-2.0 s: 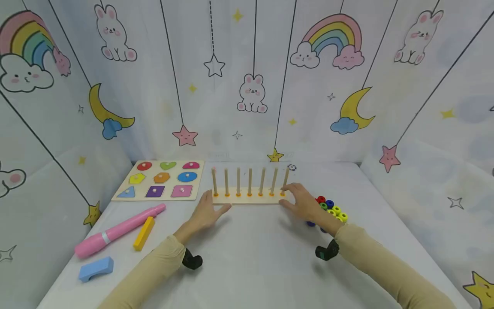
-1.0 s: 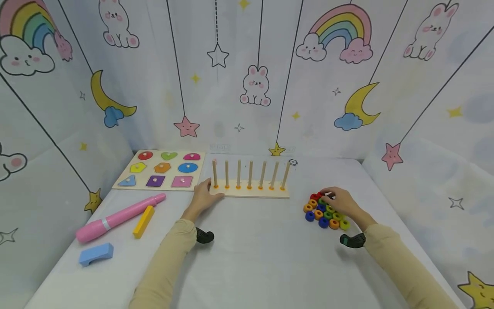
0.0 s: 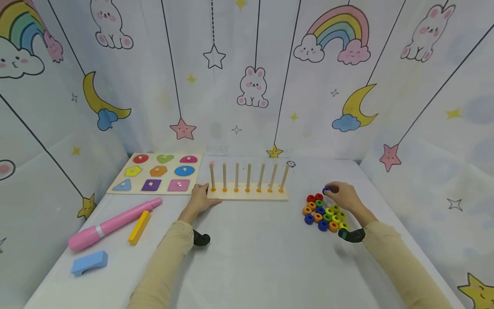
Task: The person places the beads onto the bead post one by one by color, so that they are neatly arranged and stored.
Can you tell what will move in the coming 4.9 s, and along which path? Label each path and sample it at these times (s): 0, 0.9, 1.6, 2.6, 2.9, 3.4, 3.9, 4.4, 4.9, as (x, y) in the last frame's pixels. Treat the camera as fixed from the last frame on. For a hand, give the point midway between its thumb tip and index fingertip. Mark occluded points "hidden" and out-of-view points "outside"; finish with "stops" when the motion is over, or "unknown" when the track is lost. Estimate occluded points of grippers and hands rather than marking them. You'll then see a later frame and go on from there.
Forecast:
blue bead: (326, 190) (275, 149) (242, 152) (211, 166) (214, 188) stops
right hand: (327, 189) (275, 148) (243, 149) (210, 160) (220, 154) (274, 142) (312, 166) (317, 191) (323, 210)

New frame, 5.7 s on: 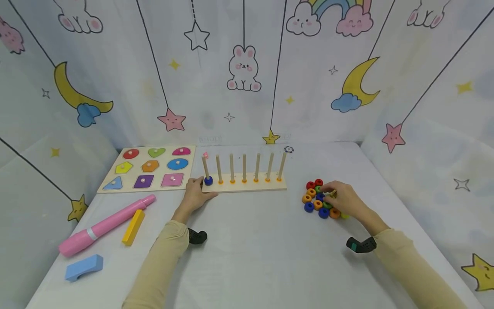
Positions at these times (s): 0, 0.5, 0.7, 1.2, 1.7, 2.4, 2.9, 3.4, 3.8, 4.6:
blue bead: (320, 197) (317, 196) (318, 192) (312, 167) (280, 138) (224, 142) (204, 155) (207, 177) stops
right hand: (324, 196) (319, 197) (320, 194) (314, 166) (281, 137) (222, 140) (201, 153) (202, 152) (226, 142) (301, 148)

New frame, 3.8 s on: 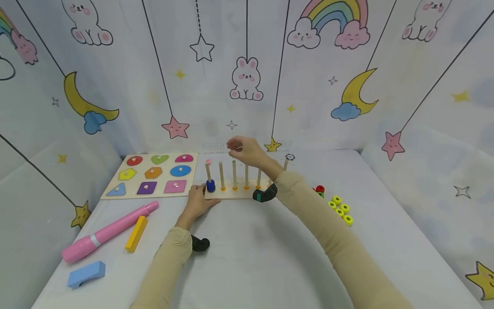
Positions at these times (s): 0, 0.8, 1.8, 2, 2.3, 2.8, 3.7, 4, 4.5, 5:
blue bead: (307, 214) (307, 214) (307, 214) (307, 214) (307, 214) (306, 207) (291, 149) (273, 144) (235, 148) (209, 158)
right hand: (230, 149) (302, 154) (308, 203) (308, 209) (308, 213) (307, 206) (292, 147) (273, 141) (234, 145) (207, 156)

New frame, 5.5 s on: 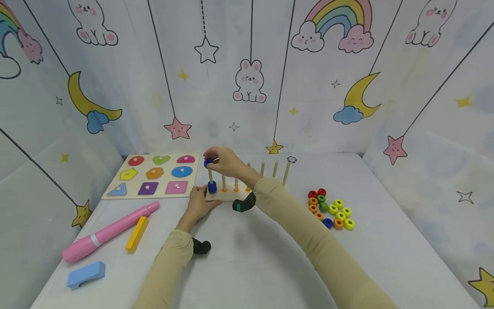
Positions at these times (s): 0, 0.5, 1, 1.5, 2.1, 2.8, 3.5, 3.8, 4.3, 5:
blue bead: (208, 162) (211, 179) stops
blue bead: (328, 223) (328, 223) (328, 223) (328, 223) (328, 223) (328, 223) (328, 212) (318, 181) (285, 152) (241, 147)
right hand: (206, 162) (217, 155) (256, 144) (298, 153) (326, 175) (328, 215) (327, 210) (319, 180) (286, 150) (241, 145)

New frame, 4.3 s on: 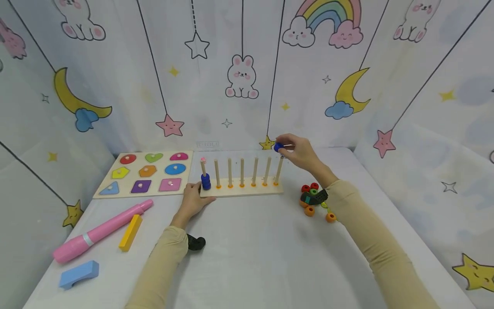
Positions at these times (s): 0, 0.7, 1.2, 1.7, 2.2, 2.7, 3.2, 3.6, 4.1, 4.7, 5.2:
blue bead: (278, 147) (234, 143) (205, 154) (201, 157) (204, 172) stops
red bead: (314, 186) (314, 186) (314, 186) (314, 186) (314, 186) (314, 186) (314, 186) (314, 186) (314, 186) (314, 186) (311, 174)
right hand: (279, 145) (234, 141) (203, 152) (197, 155) (203, 152) (254, 133) (299, 140) (310, 161) (315, 181) (316, 187) (313, 172)

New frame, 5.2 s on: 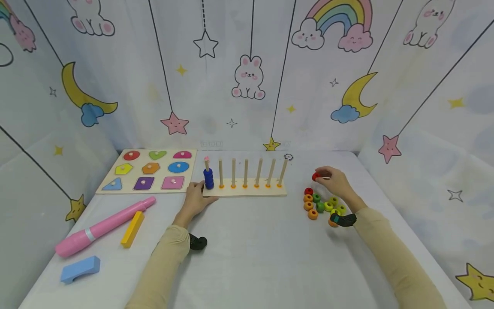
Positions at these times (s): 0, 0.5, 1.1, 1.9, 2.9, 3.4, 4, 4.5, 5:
red bead: (316, 177) (291, 152) (241, 152) (220, 161) (221, 184) stops
red bead: (308, 191) (308, 191) (308, 191) (308, 191) (308, 191) (308, 191) (308, 191) (308, 191) (308, 181)
right hand: (318, 175) (294, 150) (241, 150) (218, 156) (282, 139) (307, 153) (308, 182) (309, 191) (309, 179)

